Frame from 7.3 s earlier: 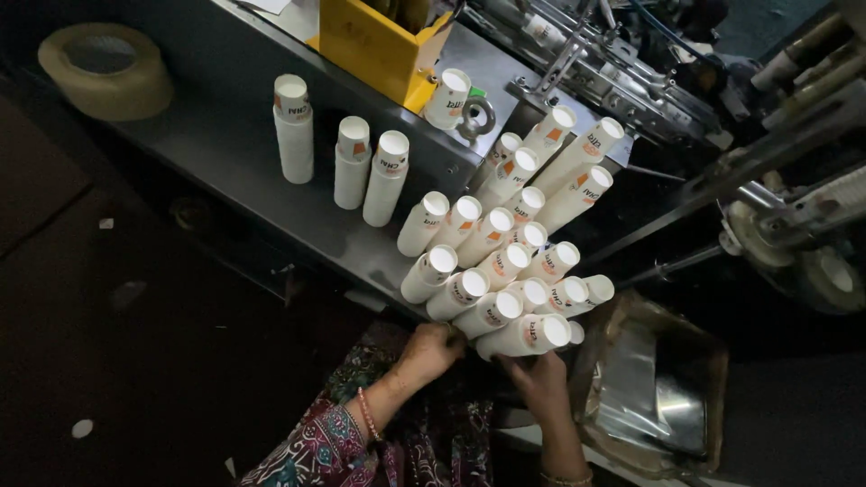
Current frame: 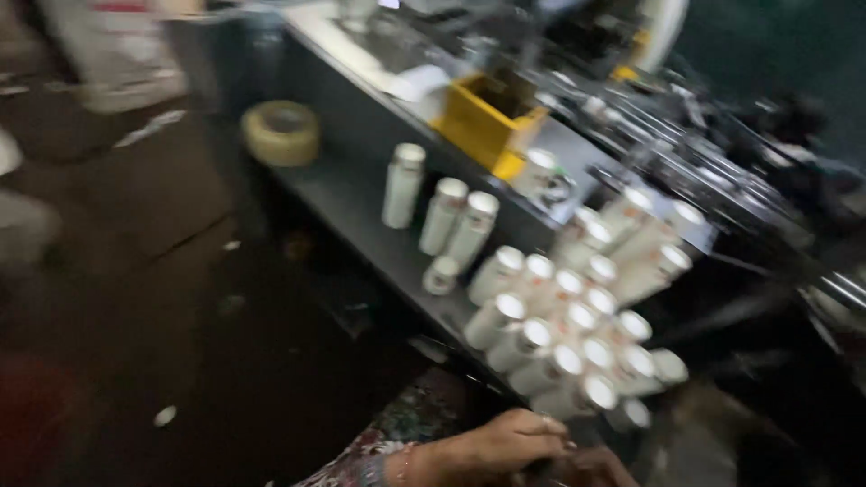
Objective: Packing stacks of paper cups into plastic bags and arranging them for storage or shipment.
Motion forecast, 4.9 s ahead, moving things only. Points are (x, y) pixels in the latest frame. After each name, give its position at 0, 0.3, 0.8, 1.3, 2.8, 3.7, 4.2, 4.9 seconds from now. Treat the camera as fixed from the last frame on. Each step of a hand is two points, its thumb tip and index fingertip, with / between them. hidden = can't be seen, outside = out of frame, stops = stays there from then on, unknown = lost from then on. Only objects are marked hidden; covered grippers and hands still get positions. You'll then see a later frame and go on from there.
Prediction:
stack of white paper cups: (574, 398) (574, 398) (574, 398) outside hidden hidden hidden hidden
stack of white paper cups: (628, 367) (628, 367) (628, 367) (628, 367) (628, 367) (644, 386) (588, 412) (587, 411)
clear plastic bag: (544, 473) outside (585, 428) (563, 484) hidden hidden hidden hidden
left hand: (564, 454)/(567, 455) outside (571, 404)/(572, 401) (577, 408)/(581, 406) unknown

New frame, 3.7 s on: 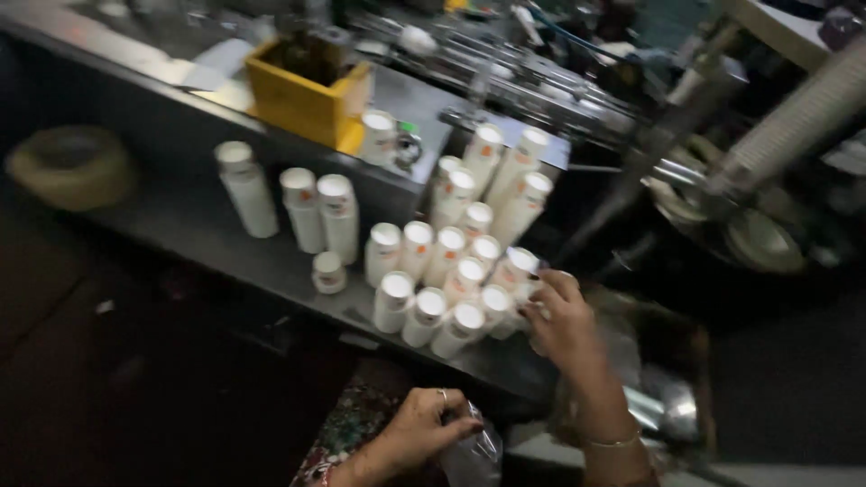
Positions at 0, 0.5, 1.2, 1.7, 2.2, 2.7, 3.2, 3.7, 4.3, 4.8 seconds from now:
stack of white paper cups: (518, 310) (491, 346) (488, 347) (488, 347) (465, 428) (495, 478) hidden hidden hidden hidden
stack of white paper cups: (542, 300) (542, 300) (542, 300) (542, 300) (542, 300) (542, 300) (542, 300) (542, 300) (542, 300) (536, 326)
clear plastic bag: (472, 453) (476, 462) (481, 475) (538, 376) (465, 421) (500, 472) hidden hidden hidden hidden
clear plastic bag: hidden hidden hidden hidden hidden hidden (605, 367) (598, 356) (533, 438) (483, 486)
left hand: (476, 424)/(462, 419) (463, 429)/(473, 426) (483, 451)/(477, 455) (479, 350)/(485, 347) (458, 374)/(460, 365) (511, 474)/(512, 449) unknown
right hand: (528, 309)/(535, 298) (519, 352)/(528, 335) (498, 436)/(500, 439) (523, 335)/(519, 332) (493, 381)/(487, 370) (538, 451)/(547, 438) (646, 460)/(641, 458) (597, 373)/(598, 357) (547, 439)/(543, 431) (536, 321)/(554, 314)

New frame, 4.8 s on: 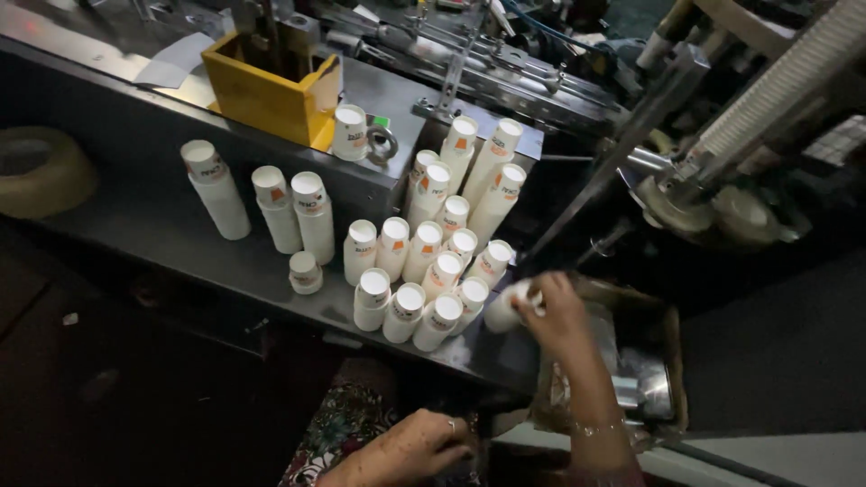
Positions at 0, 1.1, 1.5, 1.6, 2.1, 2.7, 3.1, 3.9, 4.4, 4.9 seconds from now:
stack of white paper cups: (513, 306) (473, 338) (473, 338) (473, 338) (454, 425) (472, 464) hidden hidden hidden hidden
clear plastic bag: (467, 467) (478, 467) (502, 365) (491, 362) (453, 417) (472, 457) hidden hidden hidden hidden
clear plastic bag: hidden hidden hidden hidden hidden (589, 357) (589, 357) (571, 367) (505, 384) (474, 442)
left hand: (470, 452)/(470, 443) (476, 427)/(466, 435) (467, 360)/(470, 356) (457, 341)/(460, 340) (453, 354)/(457, 348) (491, 451)/(496, 432) (472, 403)/(474, 403) (518, 362)/(511, 343) (465, 350)/(469, 345) (487, 389)/(486, 379)
right hand: (513, 301)/(531, 293) (481, 414)/(485, 414) (507, 324)/(508, 329) (496, 316)/(495, 316) (486, 364)/(483, 359) (493, 480)/(499, 448) (609, 394)/(602, 395) (588, 380)/(586, 374) (538, 387)/(540, 392) (529, 403)/(529, 412)

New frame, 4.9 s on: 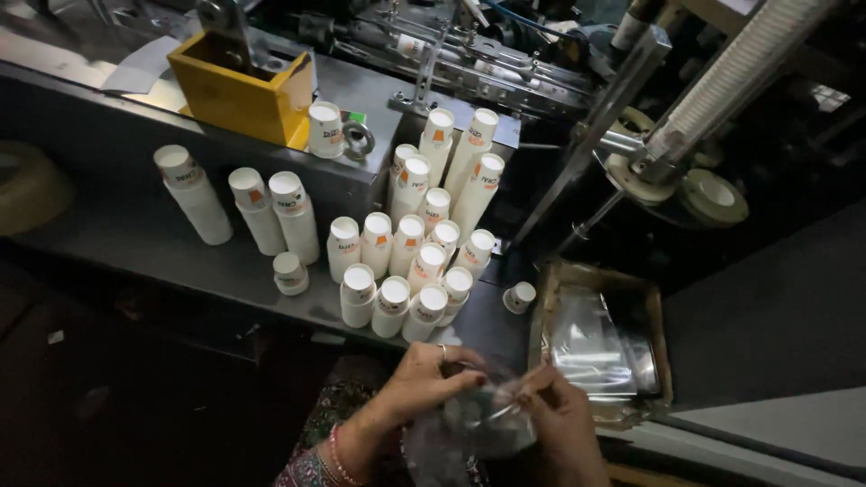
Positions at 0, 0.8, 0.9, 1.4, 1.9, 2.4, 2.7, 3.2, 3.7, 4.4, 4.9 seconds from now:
stack of white paper cups: (424, 314) (424, 314) (424, 314) (422, 341) (444, 400) (468, 440) (526, 452) hidden hidden hidden hidden
clear plastic bag: (467, 430) (471, 445) (462, 451) (416, 396) (437, 410) (471, 428) (523, 453) hidden hidden hidden hidden
clear plastic bag: hidden hidden hidden hidden hidden (587, 359) (587, 359) (567, 341) (703, 371) (464, 437) (430, 429)
left hand: (476, 377)/(475, 368) (470, 404)/(460, 402) (467, 412)/(458, 406) (401, 328)/(404, 324) (414, 355)/(419, 348) (469, 443)/(477, 408) (463, 398)/(468, 395) (481, 390)/(485, 390) (548, 385)/(547, 381) (492, 383)/(486, 392) (423, 359)/(430, 370)
right hand: (519, 388)/(520, 398) (472, 383)/(477, 382) (458, 372)/(465, 375) (452, 321)/(446, 309) (443, 346)/(442, 338) (497, 386)/(498, 377) (540, 463)/(554, 430) (545, 340)/(558, 322) (686, 371)/(695, 368) (519, 403)/(513, 399) (510, 399)/(506, 397)

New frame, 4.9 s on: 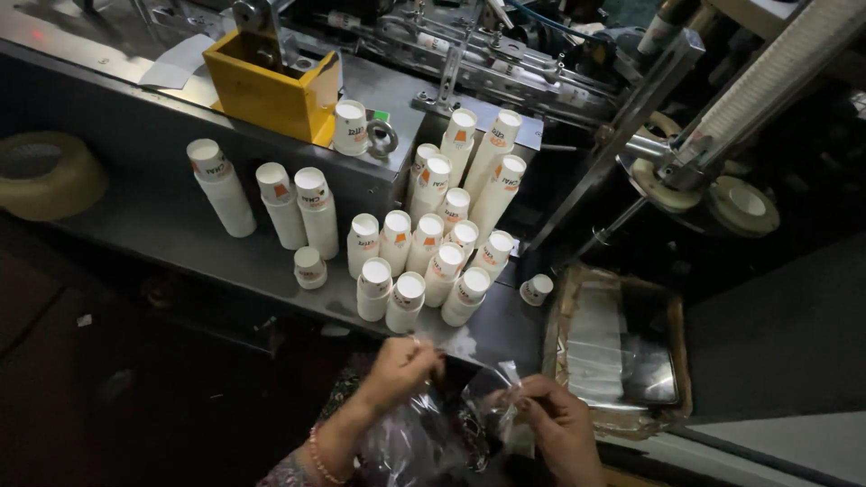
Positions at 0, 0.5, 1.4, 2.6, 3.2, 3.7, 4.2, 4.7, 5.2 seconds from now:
stack of white paper cups: (465, 296) (463, 293) (436, 313) (436, 313) (434, 309) (429, 313) (429, 313) (429, 313) (438, 363)
clear plastic bag: (440, 426) (444, 439) (438, 415) (438, 403) (445, 411) (455, 428) (435, 427) (431, 412) (450, 369)
left hand: (434, 356)/(441, 368) (464, 391)/(453, 397) (436, 371)/(447, 366) (432, 369)/(436, 362) (434, 381)/(431, 379) (436, 405)/(449, 391) (423, 375)/(435, 374) (443, 374)/(452, 368) (416, 359)/(418, 354)
right hand: (521, 401)/(516, 399) (480, 303)/(490, 287) (477, 381)/(474, 381) (514, 169)/(519, 157) (451, 305)/(456, 296) (463, 362)/(454, 338) (472, 374)/(465, 393) (469, 334)/(473, 340) (448, 334)/(447, 320)

